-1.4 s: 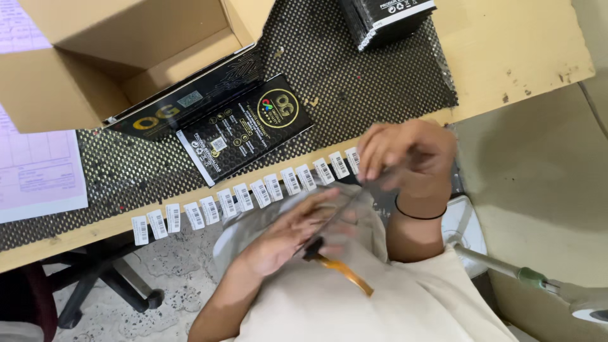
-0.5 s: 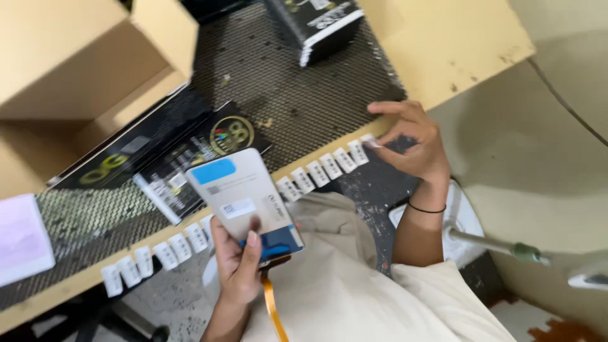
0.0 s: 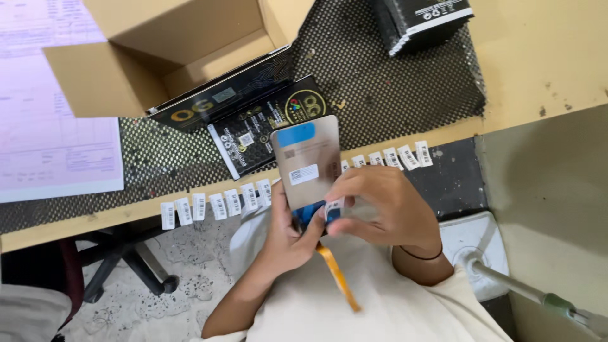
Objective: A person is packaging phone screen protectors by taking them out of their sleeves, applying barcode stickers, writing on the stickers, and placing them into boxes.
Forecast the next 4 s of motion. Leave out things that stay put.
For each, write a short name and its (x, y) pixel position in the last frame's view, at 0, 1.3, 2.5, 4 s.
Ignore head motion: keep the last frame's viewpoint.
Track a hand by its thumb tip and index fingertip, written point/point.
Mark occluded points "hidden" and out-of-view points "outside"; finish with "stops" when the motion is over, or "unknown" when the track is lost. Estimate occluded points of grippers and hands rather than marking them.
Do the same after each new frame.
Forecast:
phone screen with orange flex cable: (310, 173) (371, 156) (356, 127) hidden
black OG sleeve: (255, 130) (255, 130) (295, 150) (219, 76)
black OG sleeve: (429, 10) (429, 10) (429, 10) (353, 139)
white barcode sticker: (333, 209) (356, 168) hidden hidden
left hand: (320, 216)/(302, 182) (314, 171)/(307, 122) (339, 167)/(313, 128) (312, 209)/(263, 76)
right hand: (325, 236)/(325, 204) (390, 163)/(447, 102) (347, 172)/(375, 134) (387, 179)/(404, 173)

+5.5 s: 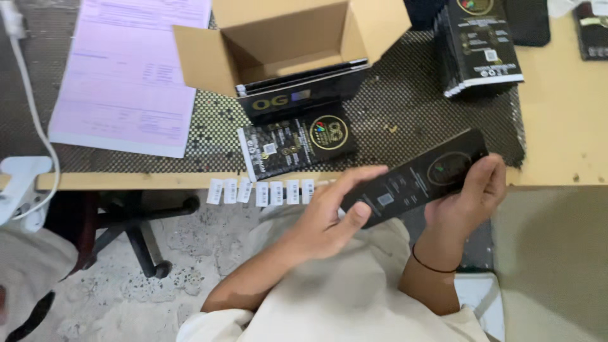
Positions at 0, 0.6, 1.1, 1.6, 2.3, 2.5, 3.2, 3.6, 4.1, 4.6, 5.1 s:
phone screen with orange flex cable: (415, 179) (386, 168) (339, 144) (330, 141) (339, 156) (338, 159) (380, 107) (407, 106) (379, 137) (318, 99) (356, 148)
clear printed protective film: (415, 179) (386, 168) (340, 178) (392, 221) (407, 233) (405, 233) (396, 219) (382, 218) (356, 220) (334, 206) (384, 181)
left hand: (364, 213)/(385, 177) (358, 221)/(353, 182) (347, 214)/(336, 189) (338, 225)/(316, 185) (339, 227)/(321, 187) (338, 227)/(320, 185) (341, 203)/(327, 162) (344, 200)/(339, 155) (310, 218)/(300, 164) (298, 194)/(282, 157) (317, 200)/(331, 175)
right hand: (494, 167)/(475, 190) (467, 141)/(460, 140) (349, 214)/(350, 220) (472, 211)/(534, 207) (490, 223)/(485, 223) (486, 223)/(479, 221) (486, 216)/(476, 213) (465, 215)/(457, 208) (431, 219)/(433, 209) (408, 216)/(411, 209) (453, 190)/(452, 198)

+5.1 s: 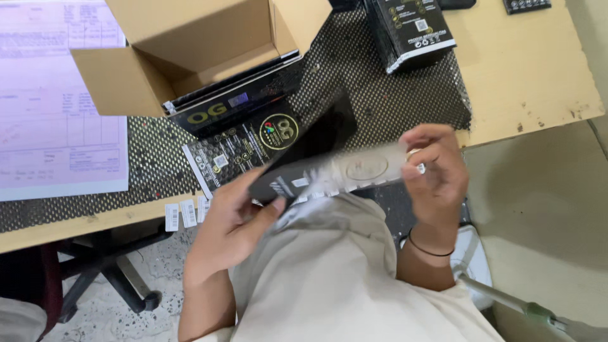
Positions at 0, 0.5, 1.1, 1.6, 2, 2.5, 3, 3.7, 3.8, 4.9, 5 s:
phone screen with orange flex cable: (306, 147) (346, 185) (346, 172) (330, 145) (351, 134) (346, 148) (378, 189) (320, 141) (314, 134) (305, 131) (302, 132)
clear printed protective film: (342, 173) (351, 173) (351, 177) (330, 145) (351, 134) (346, 148) (378, 189) hidden hidden hidden hidden
left hand: (278, 208)/(287, 180) (285, 172)/(307, 179) (285, 182)/(282, 210) (268, 175)/(267, 207) (291, 174)/(322, 167) (301, 188)/(317, 198) (307, 183)/(336, 195) (331, 224)/(320, 169) (330, 226)/(316, 177) (329, 215)/(333, 214) (331, 216)/(330, 212)
right hand: (407, 169)/(409, 176) (431, 144)/(431, 157) (441, 150)/(431, 160) (482, 114)/(466, 115) (316, 196)/(310, 193) (395, 117)/(388, 114) (434, 177)/(429, 172) (352, 162)/(364, 181) (351, 156)/(356, 173) (334, 144)/(333, 163) (333, 145)/(329, 162)

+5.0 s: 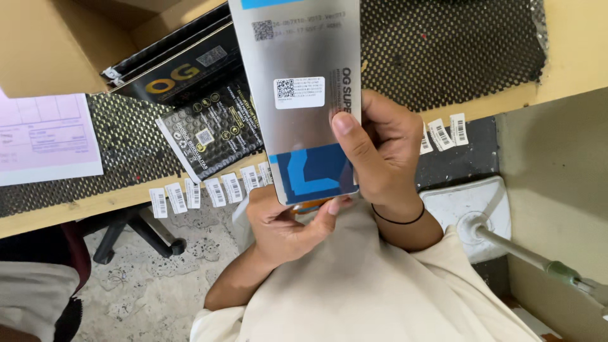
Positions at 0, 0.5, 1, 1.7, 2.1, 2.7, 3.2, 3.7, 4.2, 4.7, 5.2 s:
phone screen with orange flex cable: (299, 97) (426, 31) (388, 36) (343, 62) (333, 64) (323, 78) (284, 170) (282, 164) (258, 134) (279, 128) (306, 133)
white barcode sticker: (459, 129) (459, 129) (459, 129) (459, 129) (459, 129) (459, 129) (459, 129) (459, 129) (459, 129) (505, 126) (335, 190)
left hand: (339, 207)/(338, 200) (342, 213)/(358, 206) (343, 272)/(339, 265) outside/(327, 307) (346, 319)/(328, 294) (345, 329)/(324, 305) (307, 265)/(297, 267) (314, 283)/(296, 230) (260, 186)/(270, 177) (280, 176)/(263, 142) (321, 190)/(296, 144)
right hand: (341, 119)/(337, 140) (489, 29)/(466, 73) (427, 30)/(421, 78) (374, 69)/(357, 59) (359, 88)/(349, 82) (352, 100)/(342, 89) (302, 164)/(273, 151) (309, 155)/(279, 147) (347, 190)/(349, 136) (494, 128)/(500, 138) (326, 212)/(333, 175)

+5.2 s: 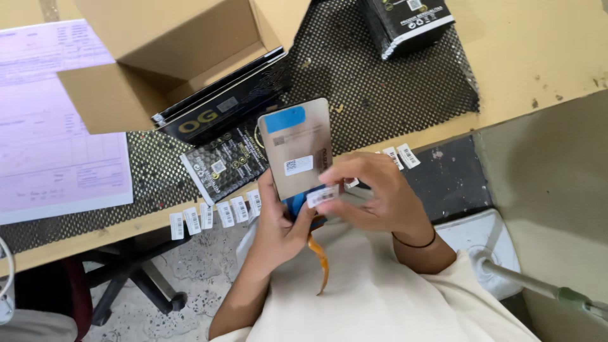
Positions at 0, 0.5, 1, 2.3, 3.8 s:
phone screen with orange flex cable: (299, 160) (292, 161) (375, 144) (337, 145) hidden
black OG sleeve: (230, 160) (230, 160) (230, 160) (276, 172) (214, 84)
black OG sleeve: (413, 13) (413, 13) (413, 13) (413, 13) (269, 167)
white barcode sticker: (323, 196) (303, 180) (369, 163) hidden hidden
left hand: (314, 206)/(292, 168) (319, 204)/(289, 172) (297, 173)/(257, 118) (322, 171)/(300, 139) (309, 212)/(248, 115)
right hand: (317, 215)/(321, 185) (316, 178)/(341, 121) (384, 155)/(450, 83) (328, 186)/(347, 160) (335, 218)/(324, 210)

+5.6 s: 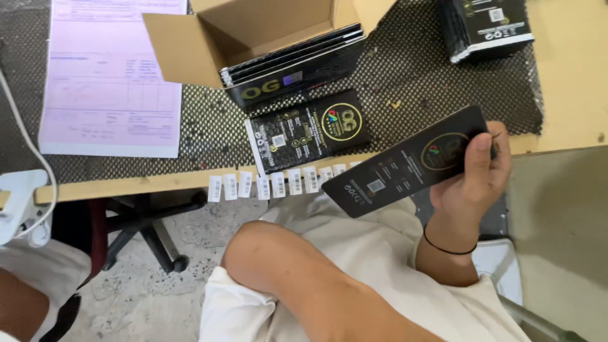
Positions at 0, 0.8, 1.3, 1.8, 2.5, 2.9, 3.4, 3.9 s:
phone screen with orange flex cable: (409, 162) (405, 169) (410, 163) (382, 146) (334, 114) (339, 119) (331, 145) (381, 178)
clear printed protective film: (409, 162) (405, 169) (410, 163) (382, 146) (377, 200) (395, 211) (378, 216) (396, 177)
right hand: (487, 139)/(475, 156) (483, 145)/(470, 159) (493, 140)/(466, 147) (463, 115)/(458, 108) (446, 207)/(493, 193) (474, 194)/(475, 188) (451, 205)/(454, 195) (471, 167)/(473, 171)

